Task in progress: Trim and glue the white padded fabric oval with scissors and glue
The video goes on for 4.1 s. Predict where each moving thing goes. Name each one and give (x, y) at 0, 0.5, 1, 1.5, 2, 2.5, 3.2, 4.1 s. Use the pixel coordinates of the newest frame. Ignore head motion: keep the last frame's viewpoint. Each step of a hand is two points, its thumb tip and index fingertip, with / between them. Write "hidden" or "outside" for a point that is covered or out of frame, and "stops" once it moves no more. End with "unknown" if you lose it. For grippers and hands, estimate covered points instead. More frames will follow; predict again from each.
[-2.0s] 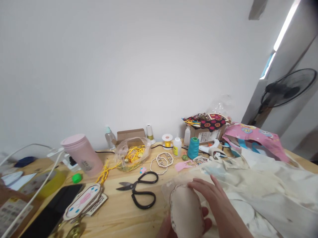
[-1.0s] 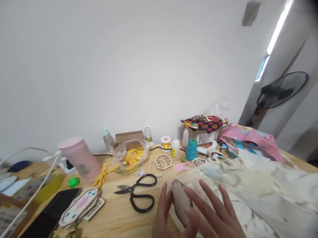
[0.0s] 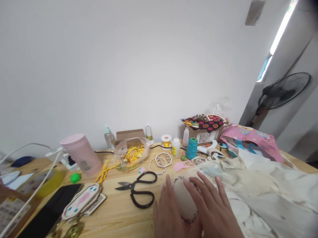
white padded oval with wooden frame: (185, 200) (195, 181) (179, 186) (183, 175) (173, 194) stops
left hand: (195, 203)/(164, 178) (165, 203)/(159, 188) (181, 222)/(173, 183) (180, 230)/(166, 182) (177, 234)/(161, 183) stops
right hand: (201, 207)/(184, 183) (200, 192)/(197, 161) (194, 197)/(178, 166) (194, 185)/(182, 161) (186, 209)/(172, 178) stops

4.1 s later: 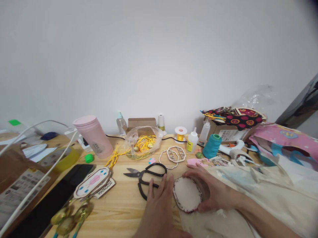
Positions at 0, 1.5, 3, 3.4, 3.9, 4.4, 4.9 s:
left hand: outside/(173, 178) outside/(184, 192) (208, 203)/(201, 177) (209, 187)/(203, 166) (206, 185)/(201, 164) (183, 200)/(188, 184) (181, 209)/(186, 192)

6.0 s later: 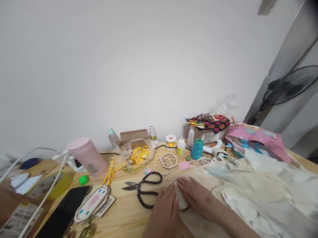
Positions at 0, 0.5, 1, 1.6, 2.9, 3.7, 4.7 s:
white padded oval with wooden frame: (181, 197) (181, 197) (181, 197) (181, 197) (187, 195) (191, 191) (201, 203)
thin cream fabric sheet: (203, 183) (203, 183) (203, 183) (203, 183) (206, 209) (205, 204) (216, 213)
left hand: (175, 201)/(179, 188) (158, 194)/(155, 181) (157, 202)/(156, 186) (166, 184)/(169, 188) (176, 181)/(177, 187) (190, 189)/(192, 198) (191, 193)/(191, 186)
right hand: (185, 195)/(176, 185) (164, 196)/(160, 177) (168, 182)/(167, 165) (207, 218)/(198, 205) (191, 193)/(180, 169) (192, 191)/(192, 186) (194, 185)/(201, 195)

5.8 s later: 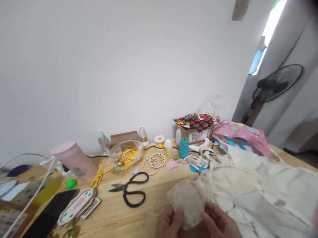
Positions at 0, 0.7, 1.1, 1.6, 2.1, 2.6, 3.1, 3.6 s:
white padded oval with wooden frame: (189, 205) (186, 205) (183, 209) (184, 205) (185, 202) (187, 199) stops
thin cream fabric sheet: (196, 197) (194, 196) (193, 197) (194, 195) (194, 193) (194, 191) stops
left hand: (183, 206)/(186, 201) (167, 192)/(179, 191) (178, 198)/(181, 196) (179, 194)/(184, 189) (187, 208)/(184, 193) (193, 225)/(186, 191) (188, 210)/(187, 198) (189, 210)/(187, 201)

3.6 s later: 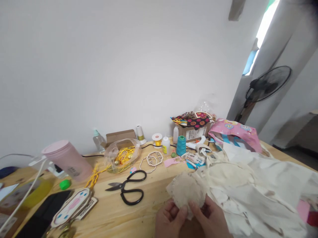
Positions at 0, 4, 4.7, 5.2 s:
white padded oval with wooden frame: (188, 194) (183, 201) (180, 200) (178, 201)
left hand: (187, 205)/(186, 196) (173, 187)/(178, 185) (172, 186)/(175, 184) (170, 185)/(173, 183)
right hand: (193, 198)/(191, 196) (191, 200)/(196, 211) (188, 186)/(184, 196) (193, 194)/(188, 197)

